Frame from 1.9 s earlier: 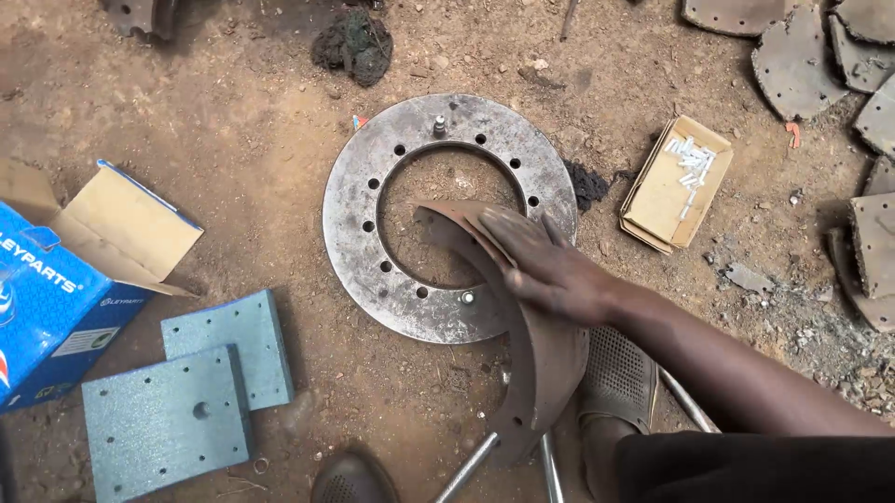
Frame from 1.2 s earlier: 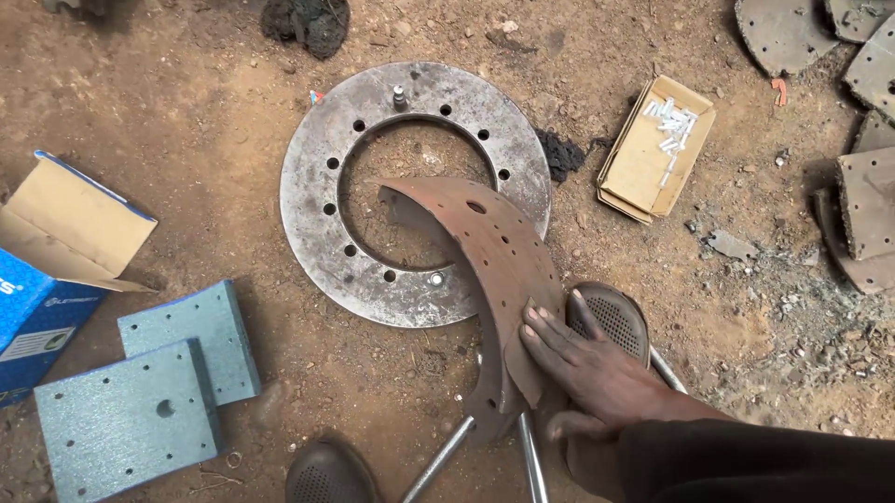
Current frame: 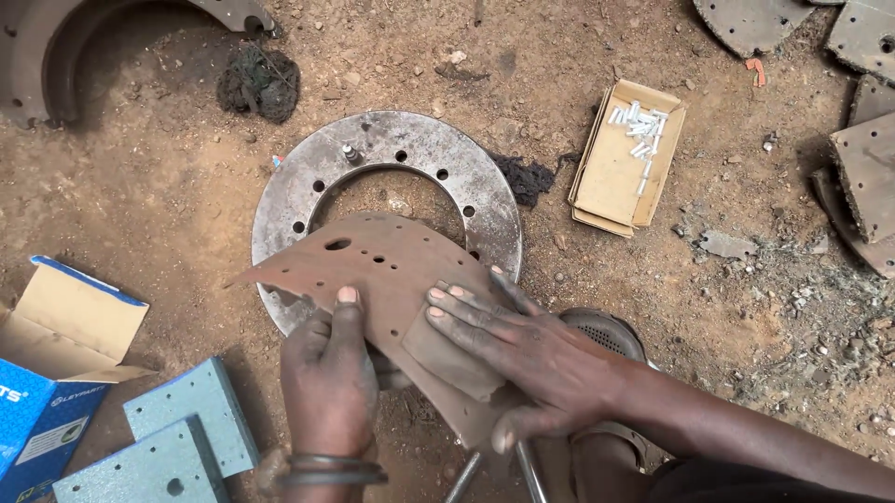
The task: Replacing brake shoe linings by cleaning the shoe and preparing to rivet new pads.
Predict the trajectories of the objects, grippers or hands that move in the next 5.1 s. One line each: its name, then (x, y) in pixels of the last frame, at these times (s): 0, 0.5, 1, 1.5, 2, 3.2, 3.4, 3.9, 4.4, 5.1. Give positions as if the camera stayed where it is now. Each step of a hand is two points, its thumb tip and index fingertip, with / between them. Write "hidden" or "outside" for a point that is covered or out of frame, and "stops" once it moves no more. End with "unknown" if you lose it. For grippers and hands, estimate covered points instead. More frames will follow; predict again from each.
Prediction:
rusty curved brake shoe: (392, 293) (430, 301) (435, 298) (439, 297) (438, 305) (471, 302) (476, 302) (451, 275) stops
brown piece of sandpaper: (445, 356) (479, 390) (478, 375) (480, 370) (478, 328) (429, 336) (473, 318) (498, 310) (512, 301) (504, 316)
left hand: (354, 286)/(385, 310) (392, 244)/(351, 217) (400, 217)/(378, 182) (401, 199)/(377, 163) (403, 189)/(384, 156) (385, 187)/(371, 164) (387, 177)/(376, 156) (397, 180)/(376, 174) (403, 176)/(386, 177) (405, 149)/(385, 141)
right hand: (504, 448)/(448, 308) (520, 472)/(486, 349) (487, 429)/(463, 310) (492, 417)/(464, 295) (506, 374)/(489, 302) (459, 348)/(487, 279) (505, 314)/(505, 277) (517, 369)/(510, 308) (526, 323)/(494, 302) (526, 359)/(507, 306)

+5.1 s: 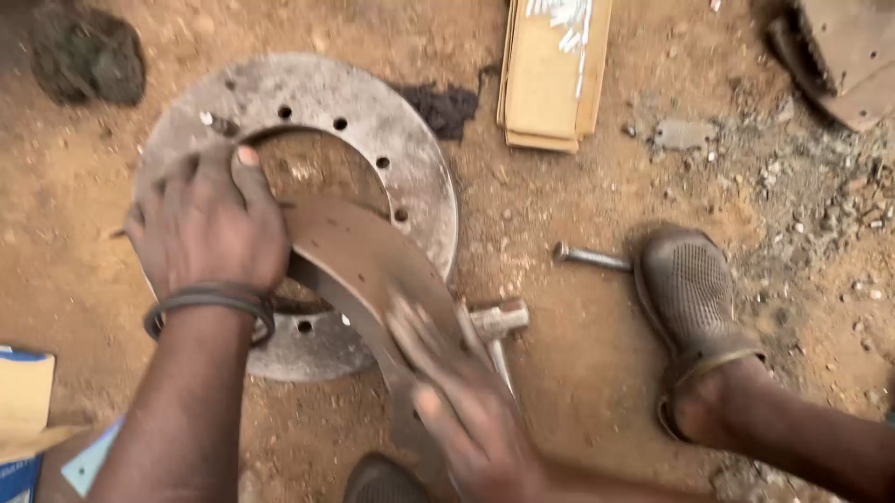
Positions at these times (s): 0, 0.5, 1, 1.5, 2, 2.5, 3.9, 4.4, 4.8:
rusty curved brake shoe: (357, 272) (382, 278) (370, 277) (381, 307) (370, 278) (376, 283) (375, 270) stops
brown piece of sandpaper: (406, 328) (446, 382) (416, 278) (314, 208) (427, 298) (416, 469) (460, 323) (466, 326) (442, 285)
left hand: (244, 140)/(228, 129) (255, 154)/(237, 146) (250, 155)/(234, 147) (253, 159)/(234, 148) (249, 157)/(228, 149) (245, 147)/(226, 143) stops
right hand: (425, 390)/(406, 317) (443, 395)/(445, 351) (441, 323)/(420, 279) (381, 285)/(349, 242) (418, 379)/(426, 282) (482, 408)/(491, 356) (460, 375)/(467, 307) (474, 377)/(464, 327) (455, 326)/(446, 286)

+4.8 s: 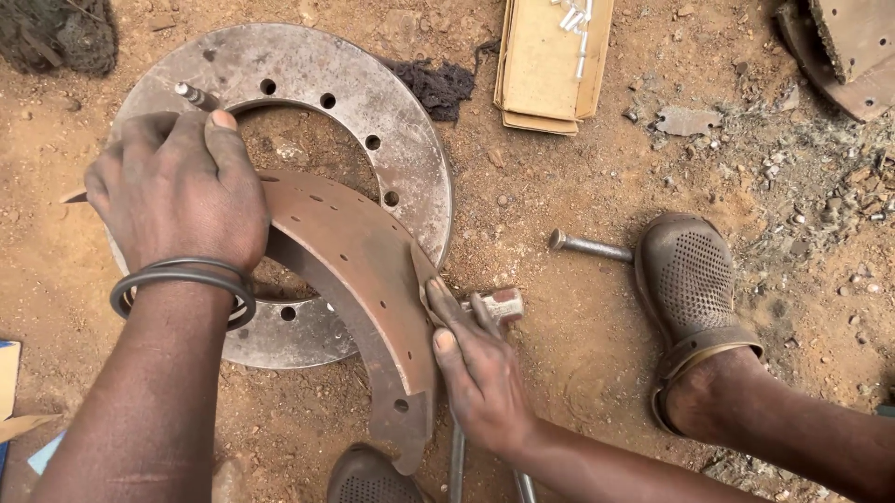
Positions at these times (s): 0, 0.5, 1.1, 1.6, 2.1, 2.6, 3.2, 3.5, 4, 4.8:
rusty curved brake shoe: (357, 265) (346, 257) (336, 271) (358, 232) (338, 232) (344, 214) (348, 218) (346, 223) (347, 206) (325, 198)
brown piece of sandpaper: (425, 279) (422, 342) (468, 272) (508, 232) (359, 179) (371, 163) (405, 304) (461, 279) (420, 284) (369, 170)
left hand: (214, 120)/(195, 121) (209, 108)/(188, 104) (280, 228)/(271, 244) (305, 207)/(317, 202) (291, 210)/(311, 192) (299, 197)/(289, 186) (288, 189)/(280, 186) (294, 191)/(285, 191) (290, 171)/(287, 175) (272, 181)/(294, 173)
right hand: (439, 323)/(430, 280) (445, 367)/(432, 321) (505, 297)/(483, 324) (521, 267)/(504, 223) (373, 196)/(364, 168) (396, 206)/(382, 175) (429, 347)/(431, 292) (462, 304)/(461, 283) (437, 330)/(441, 276) (404, 224)/(403, 195)

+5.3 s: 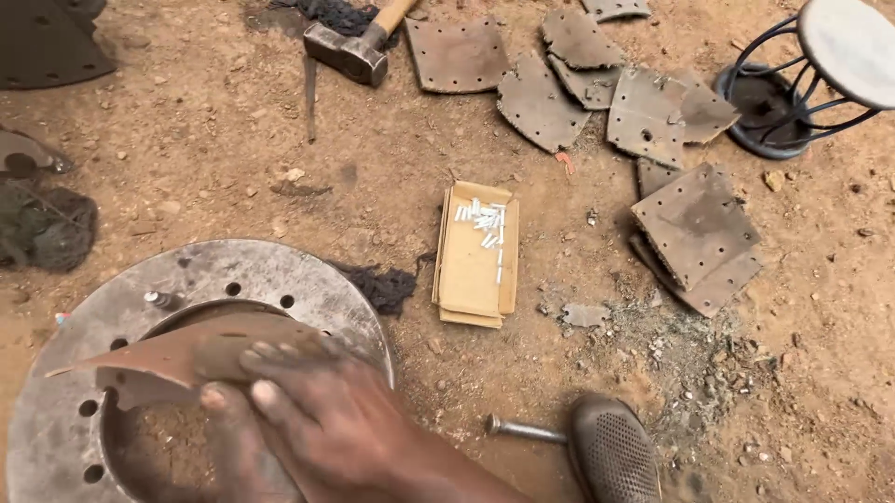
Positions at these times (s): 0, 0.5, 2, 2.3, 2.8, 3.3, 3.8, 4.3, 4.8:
rusty curved brake shoe: (217, 349) (351, 379) (371, 358) (372, 360) (372, 358) (374, 339) (393, 384) (400, 403) (410, 396)
brown piece of sandpaper: (238, 356) (426, 281) (382, 263) (366, 242) (367, 236) (410, 320) (417, 484) outside outside
pointed steel punch: (533, 432) (533, 432) (533, 432) (533, 432) (533, 432) (533, 432) (533, 432) (660, 436) (644, 391)
left hand: (240, 381)/(292, 332) (318, 370)/(305, 343) (360, 429)/(317, 375) (353, 427)/(311, 372) (357, 435)/(314, 381) (360, 428)/(331, 375) (366, 434)/(338, 388) (378, 436)/(344, 396) (390, 431)/(357, 390)
right hand: (269, 394)/(264, 361) (458, 299)/(450, 297) (398, 268)/(396, 268) (380, 249)/(365, 253) (371, 250)/(362, 264) (417, 375)/(412, 341) outside (574, 413)/(574, 392) (595, 324)/(583, 321)

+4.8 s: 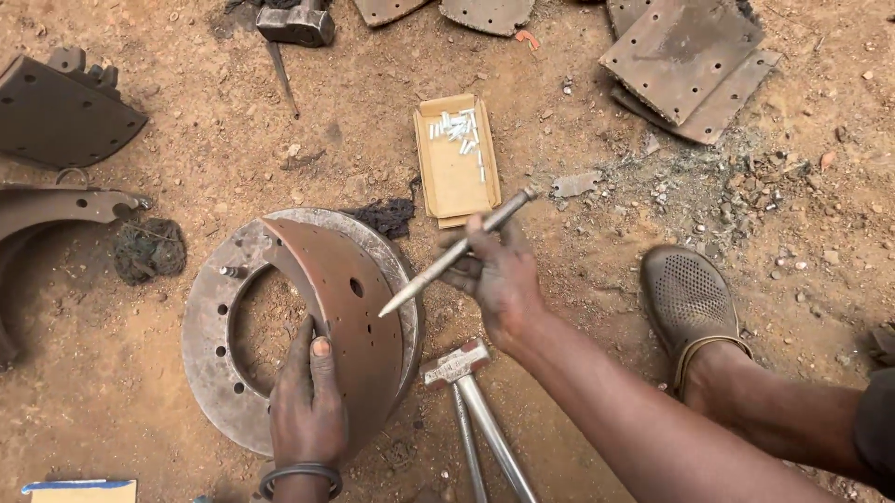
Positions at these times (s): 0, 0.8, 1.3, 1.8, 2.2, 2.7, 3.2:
rusty curved brake shoe: (345, 314) (342, 302) (338, 298) (347, 300) (351, 285) stops
pointed steel punch: (459, 251) (464, 323) (460, 319) (482, 324) (485, 296) (462, 306) (455, 299)
left hand: (322, 341)/(306, 321) (319, 335)/(303, 314) (317, 331)/(301, 316) (325, 325)/(309, 309) (340, 320)/(316, 308) (342, 318)/(315, 304) (340, 314)/(310, 304)
right hand: (480, 214)/(476, 216) (422, 302)/(405, 305) (421, 287)/(401, 300) (426, 280)/(405, 291) (433, 258)/(411, 271) (430, 271)/(408, 285) (406, 275)/(391, 294)

